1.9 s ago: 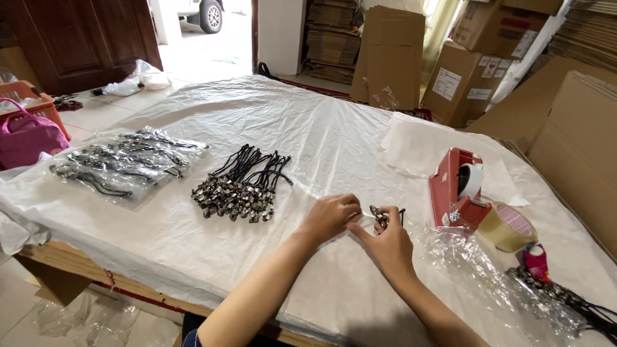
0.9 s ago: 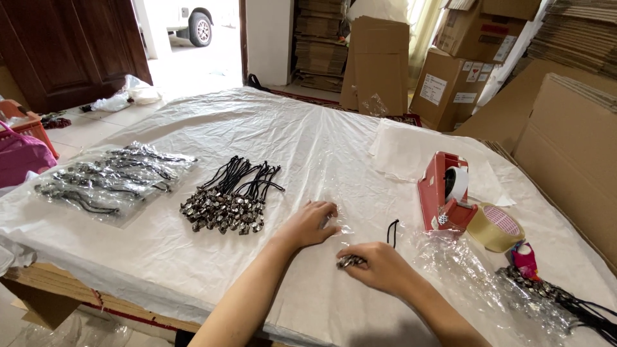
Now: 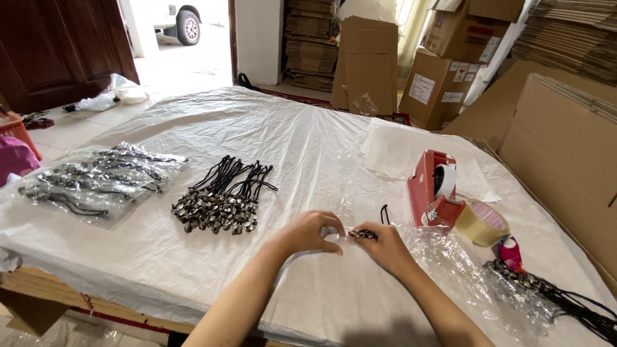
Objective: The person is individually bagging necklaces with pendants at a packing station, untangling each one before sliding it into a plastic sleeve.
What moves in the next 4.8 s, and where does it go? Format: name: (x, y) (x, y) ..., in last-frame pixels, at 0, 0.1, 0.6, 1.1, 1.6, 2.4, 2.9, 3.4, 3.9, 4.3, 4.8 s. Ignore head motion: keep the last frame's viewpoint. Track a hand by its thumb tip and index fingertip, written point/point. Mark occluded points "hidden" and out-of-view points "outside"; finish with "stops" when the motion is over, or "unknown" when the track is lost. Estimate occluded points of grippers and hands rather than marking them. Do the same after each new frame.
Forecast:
black cord necklace with metal pendant: (364, 233) (367, 231) (368, 224) (364, 224) (363, 221) (365, 225) (365, 223) (365, 220) (362, 223) (358, 219) (358, 225)
clear plastic sleeve: (345, 200) (345, 200) (338, 193) (338, 190) (333, 186) (321, 183) (305, 187) (296, 193) (297, 194) stops
left hand: (340, 253)/(340, 239) (340, 239)/(340, 234) (336, 219)/(331, 217) (340, 216)/(333, 214) (339, 216)/(339, 213) (346, 223)/(347, 215) (346, 221)/(344, 215) (346, 218)/(348, 213) (345, 218)/(349, 203) stops
right hand: (352, 241)/(351, 233) (351, 237)/(351, 230) (354, 227)/(361, 214) (349, 226)/(347, 218) (352, 224)/(359, 215) (345, 225)/(352, 219) (349, 222)/(353, 216) (351, 220)/(353, 212) (348, 221)/(350, 215) (349, 219)/(349, 212) (346, 221)/(346, 219)

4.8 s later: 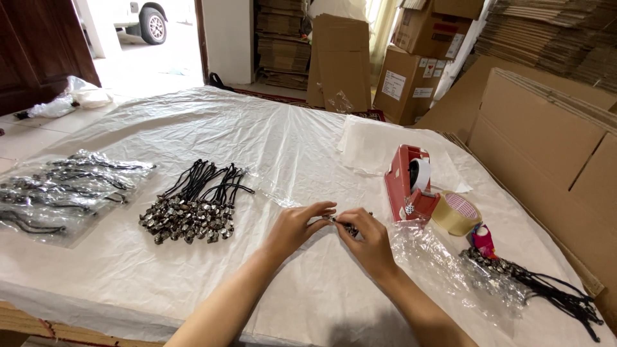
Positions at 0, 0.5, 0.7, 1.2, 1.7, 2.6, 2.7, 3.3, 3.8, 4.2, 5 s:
black cord necklace with metal pendant: (347, 227) (341, 223) (339, 221) (338, 223) (335, 220) (336, 218) (339, 222) (340, 226) (341, 221) stops
left hand: (331, 222)/(335, 204) (330, 221)/(334, 200) (330, 222)/(336, 203) (332, 224)/(338, 203) (331, 227)/(338, 206) (330, 223)/(333, 204) (330, 224)/(332, 204) (335, 230)/(342, 210) (331, 225)/(334, 202) (332, 239)/(335, 205) (326, 225)/(329, 216)
right hand: (334, 223)/(334, 221) (333, 225)/(331, 222) (335, 223)/(333, 220) (332, 224)/(332, 223) (334, 226)/(330, 222) (344, 226)/(335, 216) (337, 222)/(336, 217) (343, 214)/(344, 220) (335, 223)/(335, 215) stops

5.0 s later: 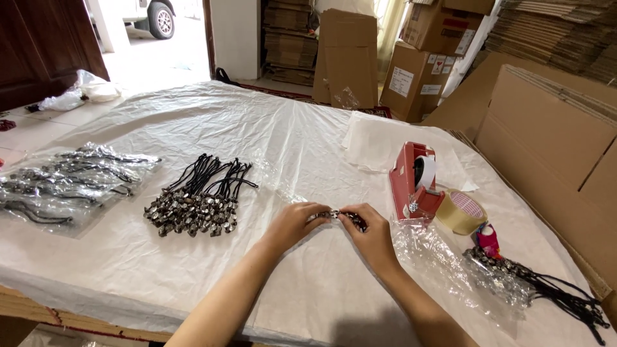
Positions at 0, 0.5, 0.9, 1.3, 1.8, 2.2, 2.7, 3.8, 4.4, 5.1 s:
black cord necklace with metal pendant: (344, 216) (338, 217) (334, 218) (340, 214) (340, 219) (338, 215) (337, 216) (340, 199) (324, 204) (326, 207)
clear plastic sleeve: (288, 194) (289, 190) (287, 192) (288, 194) (288, 194) (277, 191) (304, 209) (329, 198) (303, 181) (306, 183)
left hand: (328, 220)/(331, 211) (329, 220)/(331, 209) (328, 219)/(331, 212) (332, 221)/(336, 211) (333, 225)/(336, 214) (328, 214)/(330, 206) (335, 221)/(332, 188) (339, 210)/(325, 189) (317, 186)/(319, 184) (316, 188)/(320, 188)
right hand: (339, 217)/(339, 211) (334, 220)/(333, 215) (333, 221)/(331, 216) (340, 213)/(341, 210) (333, 223)/(336, 217) (332, 221)/(334, 211) (328, 223)/(335, 211) (349, 201)/(355, 188) (326, 232)/(338, 202) (336, 214)/(337, 210)

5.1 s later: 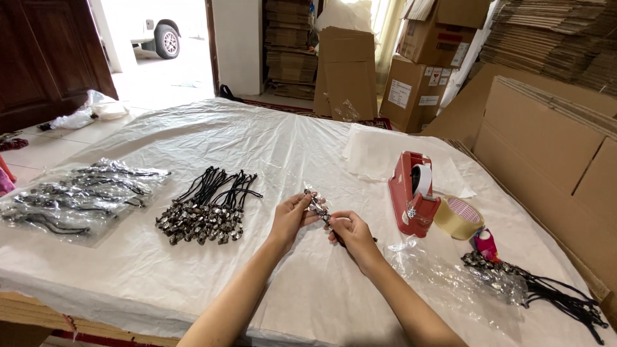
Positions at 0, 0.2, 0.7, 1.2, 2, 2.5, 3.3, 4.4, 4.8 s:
left hand: (312, 194)/(316, 194) (313, 197)/(318, 198) (327, 206)/(322, 194) (319, 202)/(315, 194) (330, 221)/(322, 195) (309, 198)/(304, 186) (316, 209)/(305, 191) (318, 208)/(315, 203) (323, 208)/(320, 196)
right hand: (331, 218)/(333, 215) (329, 222)/(330, 217) (331, 219)/(332, 212) (328, 223)/(329, 211) (326, 235)/(322, 203) (315, 230)/(316, 203) (325, 222)/(328, 211) (330, 214)/(331, 209) (329, 216)/(330, 213)

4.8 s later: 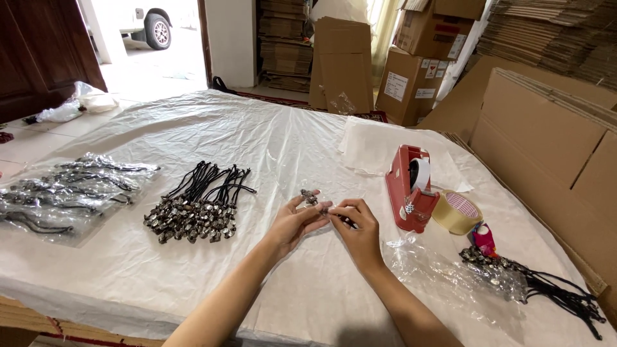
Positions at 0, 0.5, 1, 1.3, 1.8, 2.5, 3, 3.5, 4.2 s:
black cord necklace with metal pendant: (323, 206) (321, 204) (320, 203) (322, 203) (319, 204) (316, 206) (318, 207) (317, 208) (308, 197)
clear plastic sleeve: (294, 188) (288, 185) (287, 187) (291, 187) (290, 184) (286, 189) (285, 189) (285, 192) (277, 190)
left hand: (322, 206)/(319, 193) (316, 205)/(307, 193) (316, 209)/(306, 195) (321, 212)/(309, 194) (320, 213)/(303, 196) (319, 210)/(306, 193) (320, 215)/(302, 202) (321, 214)/(302, 202) (308, 201)/(294, 194)

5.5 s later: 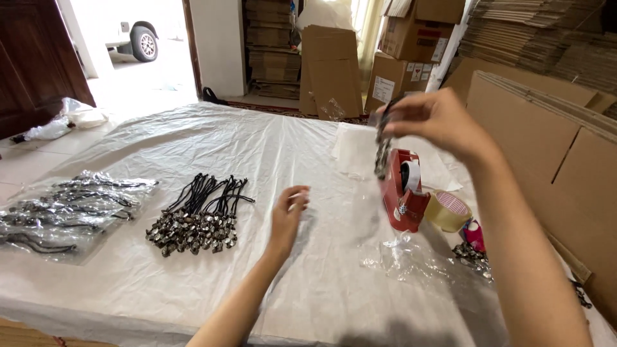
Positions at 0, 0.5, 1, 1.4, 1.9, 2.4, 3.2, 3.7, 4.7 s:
black cord necklace with metal pendant: (383, 147) (349, 156) (345, 163) (342, 173) (338, 183) (324, 167) (316, 176) (332, 179) (326, 197)
clear plastic sleeve: (376, 178) (344, 190) (333, 199) (331, 205) (331, 212) (326, 196) (319, 205) (326, 211) (321, 213)
left hand: (304, 195)/(305, 188) (363, 161)/(354, 147) (358, 140)/(359, 137) (361, 142)/(361, 141) (362, 146)/(361, 145) (343, 116)/(346, 114) (336, 124)/(341, 125) (354, 132)/(360, 131) (343, 123)/(352, 124)
right hand: (383, 139)/(382, 119) (360, 113)/(357, 104) (349, 124)/(355, 108) (354, 108)/(361, 105) (351, 115)/(363, 103) (344, 165)/(338, 151) (329, 176)/(331, 162) (363, 101)/(368, 88) (349, 121)/(352, 98)

